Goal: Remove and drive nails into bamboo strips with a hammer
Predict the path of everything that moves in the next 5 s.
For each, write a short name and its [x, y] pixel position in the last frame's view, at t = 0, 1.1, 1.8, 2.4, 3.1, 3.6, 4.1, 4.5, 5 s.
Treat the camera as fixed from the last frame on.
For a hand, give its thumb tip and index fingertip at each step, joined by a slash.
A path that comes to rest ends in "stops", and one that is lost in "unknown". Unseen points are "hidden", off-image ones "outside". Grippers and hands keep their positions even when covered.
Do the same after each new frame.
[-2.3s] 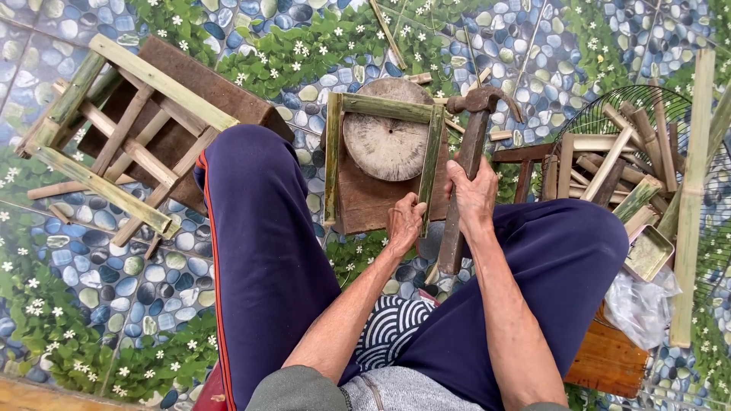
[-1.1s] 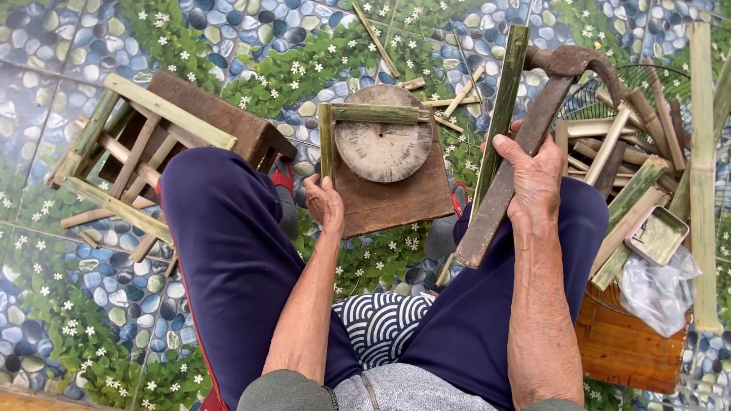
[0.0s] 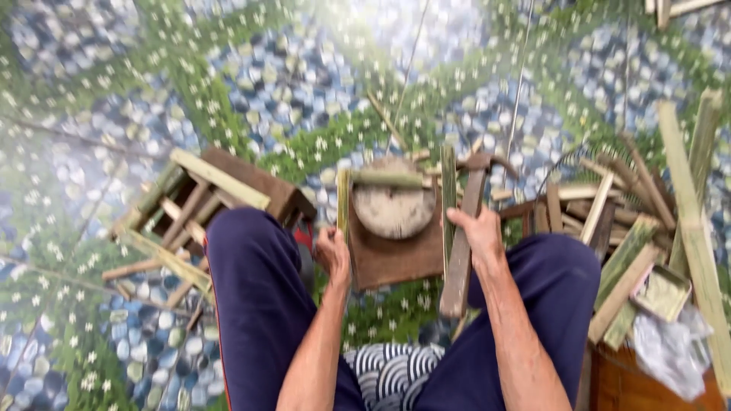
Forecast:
claw hammer: [467, 223] [464, 233] [456, 234] [467, 233] [445, 237] [423, 244] [446, 238] [452, 238] [464, 232]
green bamboo strip: [449, 205] [442, 222] [436, 220] [447, 218] [426, 217] [401, 235] [379, 201] [385, 202] [394, 197]
L-shaped nailed bamboo frame: [365, 179] [370, 186] [376, 188] [381, 188] [387, 183] stops
left hand: [337, 232]/[339, 230] [341, 241]/[334, 229] [357, 249]/[348, 235] [366, 254]/[356, 238] [413, 213]/[414, 219] [399, 222]/[406, 220] [377, 189]/[382, 186] [386, 188]/[389, 184] [395, 188]/[399, 183]
right hand: [444, 214]/[454, 203] [433, 227]/[443, 215] [425, 226]/[433, 217] [435, 222]/[444, 214] [421, 228]/[432, 217] [400, 235]/[408, 228] [433, 222]/[438, 216] [434, 220]/[436, 212] [442, 218]/[441, 210]

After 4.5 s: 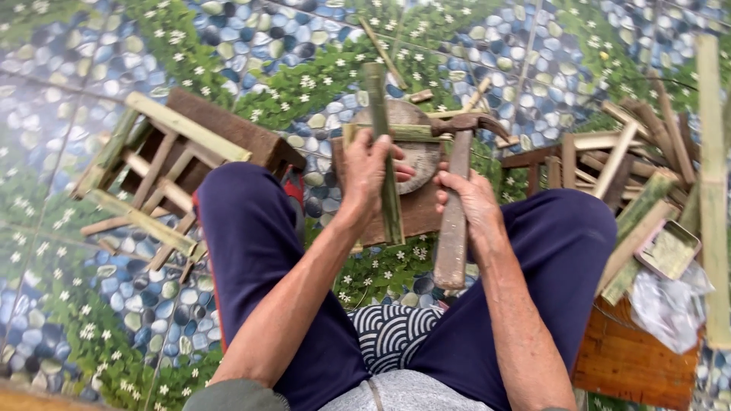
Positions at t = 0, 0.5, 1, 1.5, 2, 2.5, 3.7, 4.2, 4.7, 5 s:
claw hammer: [457, 192] [470, 185] [577, 184] [625, 233] [609, 193] stops
green bamboo strip: [384, 154] [394, 149] [384, 136] [360, 125] [356, 119] [378, 136] [448, 166] [443, 179] [458, 172] [462, 169]
left hand: [385, 137]/[389, 131] [397, 138]/[401, 132] [389, 126]/[390, 114] [364, 111]/[367, 102] [356, 106]/[359, 98] [376, 128]/[379, 122] [360, 193]/[345, 165] [359, 194]/[344, 165] [368, 201]/[353, 175] [368, 200]/[351, 174]
right hand: [440, 175]/[442, 165] [448, 172]/[448, 161] [563, 157]/[550, 140] [604, 235]/[625, 229] [628, 213]/[637, 210] [414, 183]/[402, 180] [449, 176]/[454, 169] [445, 186]/[450, 180] [452, 182]/[455, 178] [462, 179]/[465, 175]

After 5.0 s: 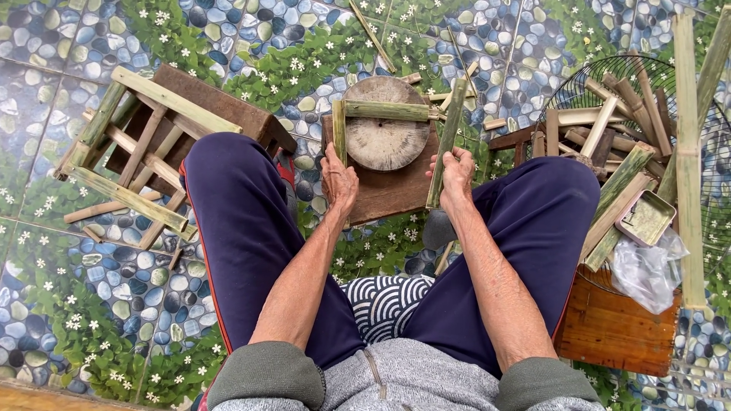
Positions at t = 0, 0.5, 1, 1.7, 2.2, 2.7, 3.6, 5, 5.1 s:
green bamboo strip: [445, 144] [436, 158] [429, 165] [430, 163] [414, 149] [391, 128] [385, 124] [382, 119] [379, 124]
L-shaped nailed bamboo frame: [365, 110] [364, 111] [362, 111] [364, 112] [366, 108] [392, 104] stops
left hand: [354, 177]/[337, 151] [350, 168]/[329, 140] [346, 167]/[326, 139] [348, 168]/[329, 141] [349, 150]/[319, 127] [391, 120]/[391, 111] [347, 82]/[346, 60] [360, 101]/[351, 83] [355, 97]/[347, 82]
right hand: [446, 154]/[449, 150] [436, 164]/[442, 161] [428, 172]/[432, 168] [435, 156]/[422, 162] [420, 142]/[403, 148] [396, 149]/[392, 149] [392, 154]/[400, 146] [386, 154]/[389, 152] [382, 155]/[386, 152]

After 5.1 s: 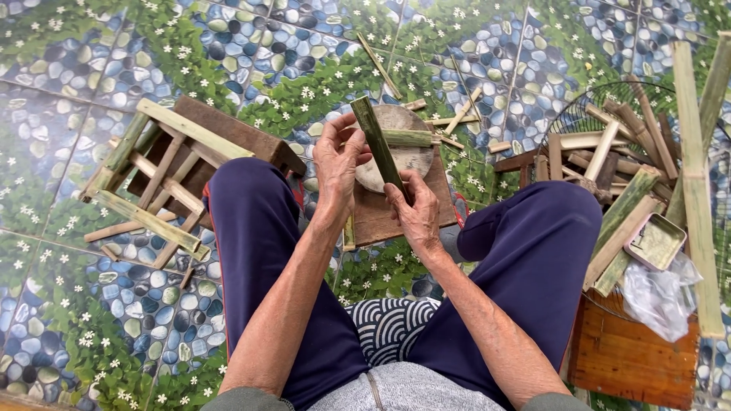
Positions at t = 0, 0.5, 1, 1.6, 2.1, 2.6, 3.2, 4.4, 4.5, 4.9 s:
claw hammer: [591, 188] [591, 188] [591, 188] [591, 188] [591, 188] [591, 188] [586, 237] [681, 203] [730, 196] [624, 131]
green bamboo strip: [382, 154] [378, 156] [372, 156] [372, 157] [387, 173] [384, 193] [395, 216] [399, 204] stops
left hand: [359, 131]/[352, 116] [360, 126]/[356, 125] [360, 126]/[355, 129] [363, 127]/[359, 123] [392, 140]/[385, 126] [400, 151]/[397, 133] [409, 176]/[406, 150] [418, 170]/[422, 128] [421, 172]/[428, 128] [418, 175]/[428, 148]
right hand: [385, 184]/[389, 181] [382, 186]/[388, 180] [378, 187]/[381, 183] [379, 187]/[376, 187] [391, 183]/[379, 183] [640, 174]/[635, 170] [589, 252]/[562, 232] [656, 186]/[667, 179] [713, 168]/[723, 166] [656, 102]/[614, 125]

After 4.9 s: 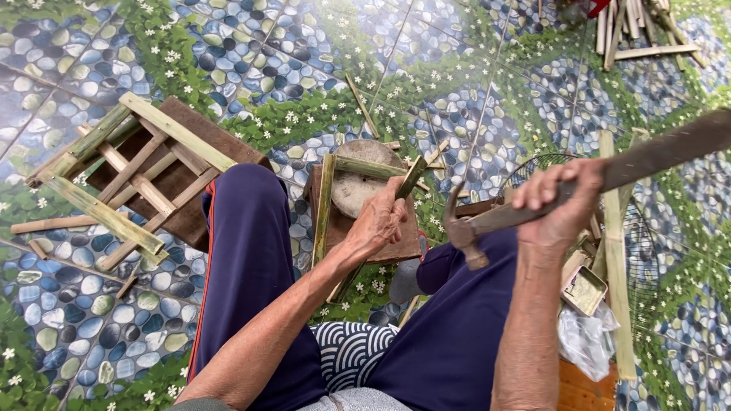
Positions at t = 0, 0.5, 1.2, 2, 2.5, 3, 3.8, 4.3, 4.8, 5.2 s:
claw hammer: [571, 185] [509, 184] [510, 184] [518, 191] [523, 187] [527, 187] [531, 193] [535, 187] [528, 183] [496, 180]
green bamboo strip: [378, 228] [367, 247] [370, 252] [386, 237] [396, 238] [401, 241] [403, 238] [385, 208] [380, 197] [356, 176]
left hand: [400, 201]/[411, 179] [388, 227]/[396, 216] [393, 235]/[409, 208] [403, 219]/[406, 199] [408, 218]/[410, 198] [411, 218]/[410, 194] [404, 213]/[401, 194] [400, 190]/[401, 189] [406, 193]/[401, 196] [383, 173]/[381, 179]
right hand: [594, 165]/[564, 179] [511, 172]/[490, 188] [519, 167]/[495, 180] [532, 169]/[513, 183] [537, 167]/[517, 181] [538, 164]/[519, 187] [534, 169]/[510, 188] [552, 166]/[537, 189] [550, 162]/[528, 184] [493, 156]/[480, 178]

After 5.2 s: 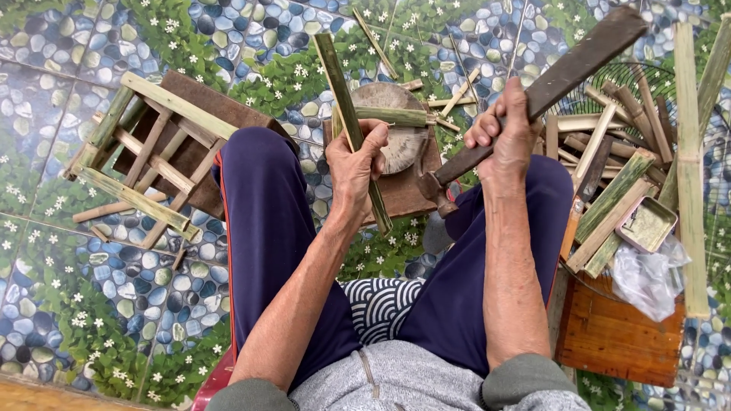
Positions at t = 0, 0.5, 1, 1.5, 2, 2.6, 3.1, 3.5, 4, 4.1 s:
claw hammer: [520, 114] outside [622, 218] [603, 230] [582, 244] stops
green bamboo strip: [353, 134] [367, 135] [399, 155] [400, 163] [385, 182] [376, 174] [318, 174] [325, 187] [328, 180] [328, 182]
small metal nail: hidden hidden [435, 152] [430, 161] [405, 167] [396, 164] hidden hidden hidden hidden
left hand: [382, 126]/[382, 132] [398, 133]/[394, 134] [430, 152]/[427, 161] [431, 160]/[429, 162] [406, 172]/[405, 174] [395, 164]/[396, 167] [334, 168]/[324, 160] [336, 178]/[331, 171] [338, 177]/[334, 164] [337, 177]/[332, 164]
right hand: [515, 84]/[500, 115] outside [657, 209]/[614, 193] [536, 154]/[540, 144] [407, 166]/[408, 164] [399, 161]/[397, 158] [453, 137]/[450, 141] [447, 124]/[448, 127] [439, 120]/[440, 123] [438, 120]/[439, 123]

